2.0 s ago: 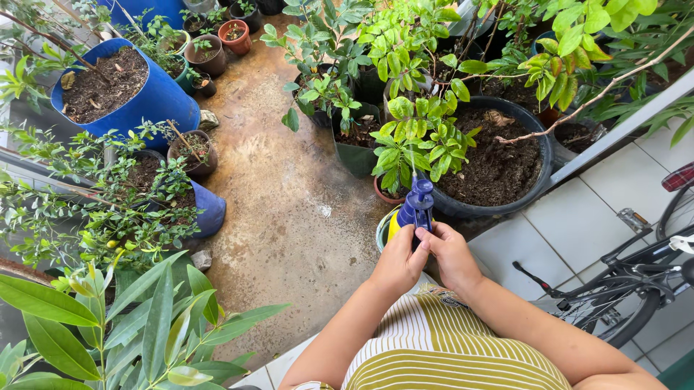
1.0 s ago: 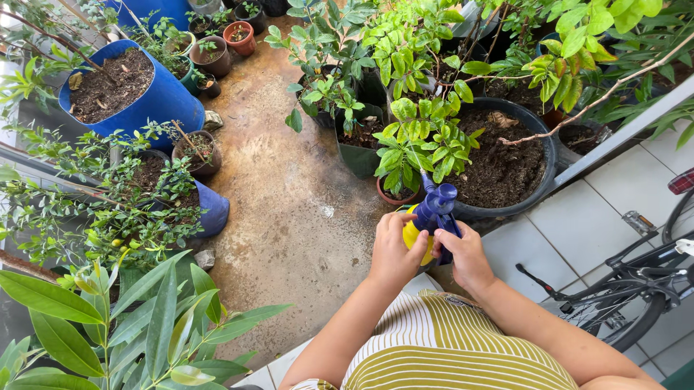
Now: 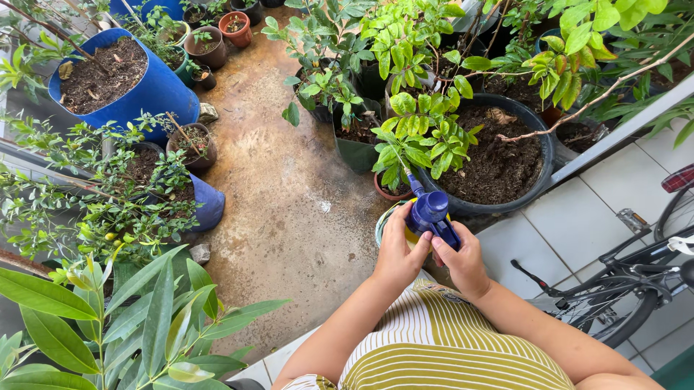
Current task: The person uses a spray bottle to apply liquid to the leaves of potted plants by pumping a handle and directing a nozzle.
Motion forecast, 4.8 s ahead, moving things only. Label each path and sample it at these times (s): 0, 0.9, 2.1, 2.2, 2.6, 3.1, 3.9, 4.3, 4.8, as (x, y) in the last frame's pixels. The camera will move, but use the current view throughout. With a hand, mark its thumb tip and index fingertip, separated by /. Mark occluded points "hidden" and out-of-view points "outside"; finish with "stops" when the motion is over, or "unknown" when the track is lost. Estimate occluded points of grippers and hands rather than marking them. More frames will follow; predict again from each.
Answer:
yellow and blue pump spray bottle: (426, 221) (424, 233) (442, 222) (441, 222) (441, 221) (439, 222) (413, 226) (432, 213) (426, 215)
left hand: (428, 235)/(409, 203) (425, 238)/(407, 214) (442, 252)/(431, 222) (440, 251)/(431, 224) (439, 252)/(429, 223) (441, 254)/(433, 223) (427, 239)/(417, 235) (436, 241)/(428, 217) (434, 239)/(426, 221)
right hand: (436, 240)/(436, 238) (429, 237)/(430, 242) (442, 230)/(438, 223) (441, 231)/(436, 225) (441, 228)/(434, 228) (441, 229)/(436, 225) (430, 228)/(422, 231) (442, 225)/(434, 221) (439, 227)/(432, 225)

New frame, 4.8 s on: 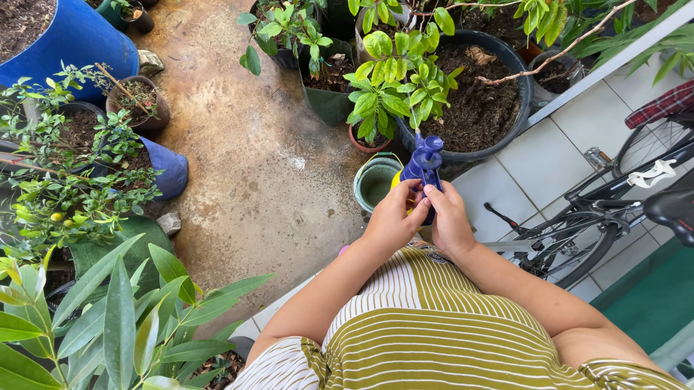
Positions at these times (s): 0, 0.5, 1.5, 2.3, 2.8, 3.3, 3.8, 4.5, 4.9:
yellow and blue pump spray bottle: (419, 174) (422, 174) (397, 175) (316, 184) (259, 186) (221, 186) (209, 185) (228, 170) (240, 162)
left hand: (429, 201)/(418, 182) (429, 204)/(419, 182) (406, 194)/(407, 181) (343, 194)/(339, 194) (297, 191)/(294, 199) (271, 191)/(263, 193) (265, 189)/(252, 191) (264, 178)/(255, 190) (276, 177)/(264, 182)
right hand: (431, 187)/(424, 185) (426, 190)/(424, 184) (407, 206)/(411, 191) (357, 195)/(347, 176) (228, 148)/(213, 134) (171, 155)/(161, 145) (176, 168)/(161, 161) (293, 212)/(277, 196) (286, 189)/(267, 169)

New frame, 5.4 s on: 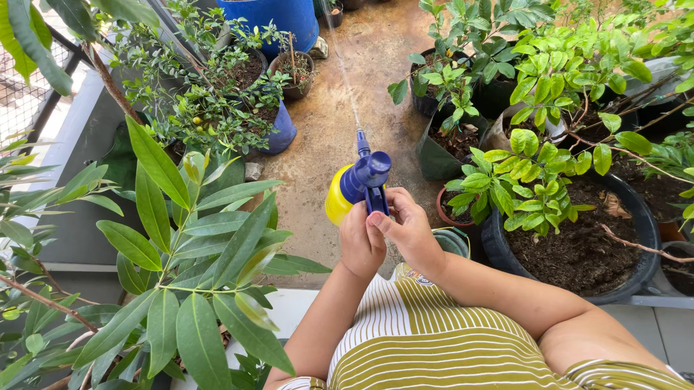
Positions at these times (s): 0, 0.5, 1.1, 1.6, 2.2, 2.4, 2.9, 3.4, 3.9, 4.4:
yellow and blue pump spray bottle: (357, 187) (367, 191) (397, 164) (384, 174) (401, 170) (399, 171) (384, 183) (375, 202) (385, 210) (394, 215)
left hand: (377, 215)/(378, 208) (398, 223)/(387, 212) (350, 203)/(340, 193) (362, 203)/(367, 198) (386, 207)/(360, 181) (407, 221)/(386, 187) (413, 238)/(389, 197) (394, 237)/(385, 214) (399, 239)/(392, 220) (407, 236)/(399, 220)
right hand: (376, 217)/(372, 206) (391, 205)/(389, 198) (426, 182)/(423, 173) (391, 196)/(392, 192) (406, 181)/(416, 177) (406, 184)/(413, 181) (398, 198)/(403, 198) (391, 217)/(393, 211) (395, 222)/(400, 219) (401, 222)/(405, 218)

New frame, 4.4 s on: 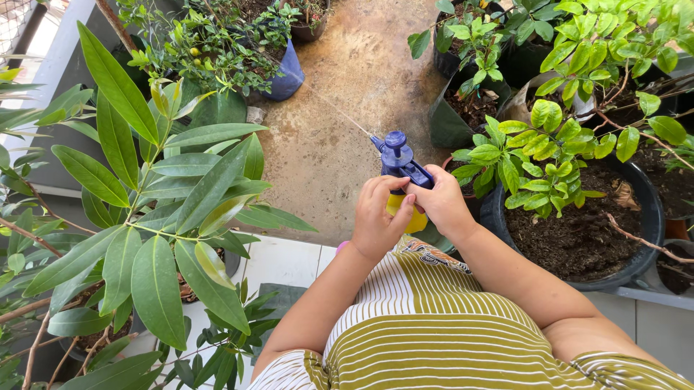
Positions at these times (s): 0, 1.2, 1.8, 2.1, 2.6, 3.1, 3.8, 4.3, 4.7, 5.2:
yellow and blue pump spray bottle: (400, 175) (406, 163) (418, 151) (419, 148) (414, 147) (406, 153) (404, 161) stops
left hand: (411, 198)/(404, 180) (425, 202)/(418, 178) (443, 221)/(433, 174) (443, 221)/(431, 173) (446, 219)/(435, 172) (443, 220)/(430, 175) (440, 220)/(424, 178) (437, 218)/(420, 177) stops
right hand: (407, 185)/(411, 181) (421, 179)/(428, 178) (434, 177)/(442, 172) (437, 171)/(446, 167) (440, 165)/(448, 166) (435, 168)/(442, 169) (431, 171)/(438, 172) (425, 172)/(431, 174) stops

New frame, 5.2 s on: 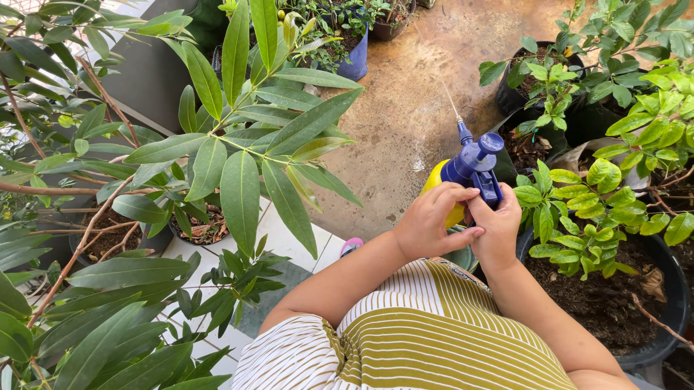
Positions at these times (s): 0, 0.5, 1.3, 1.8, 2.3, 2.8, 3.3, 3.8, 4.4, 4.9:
yellow and blue pump spray bottle: (460, 175) (466, 171) (462, 171) (450, 180) (452, 183) (458, 179) (473, 167) (468, 170) (460, 174) (466, 174)
left hand: (479, 235)/(473, 190) (480, 236)/(480, 193) (479, 239)/(478, 195) (474, 236)/(467, 197) (476, 234)/(464, 198) (478, 235)/(471, 195) (485, 243)/(488, 197) (484, 244)/(488, 200) (481, 244)/(483, 199) (478, 242)/(479, 197)
right hand: (473, 192)/(481, 193) (478, 191)/(489, 193) (477, 194)/(484, 195) (465, 197)/(471, 194) (463, 197)/(467, 194) (472, 194)/(480, 193) (489, 195)/(496, 194) (487, 197)/(494, 197) (481, 197)/(488, 198) (479, 196)/(489, 195)

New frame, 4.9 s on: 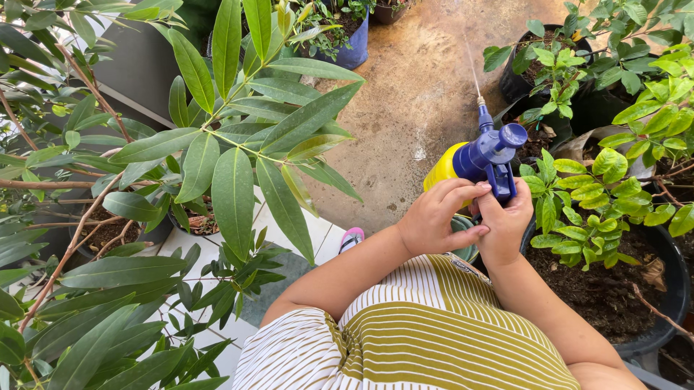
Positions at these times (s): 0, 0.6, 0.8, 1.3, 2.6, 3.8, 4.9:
yellow and blue pump spray bottle: (472, 164) (461, 167) (465, 165) (454, 169) (440, 167) (447, 162) (404, 166)
left hand: (484, 233)/(486, 187) (482, 231)/(480, 186) (482, 231)/(479, 186) (477, 233)/(476, 189) (469, 228)/(465, 185) (460, 199)/(454, 179) (427, 187)/(416, 185)
right hand: (485, 186)/(495, 185) (479, 186)/(487, 184) (479, 185)/(488, 186) (476, 188)/(484, 187) (465, 182)/(472, 183) (460, 182)/(470, 174) (402, 141)/(408, 132)

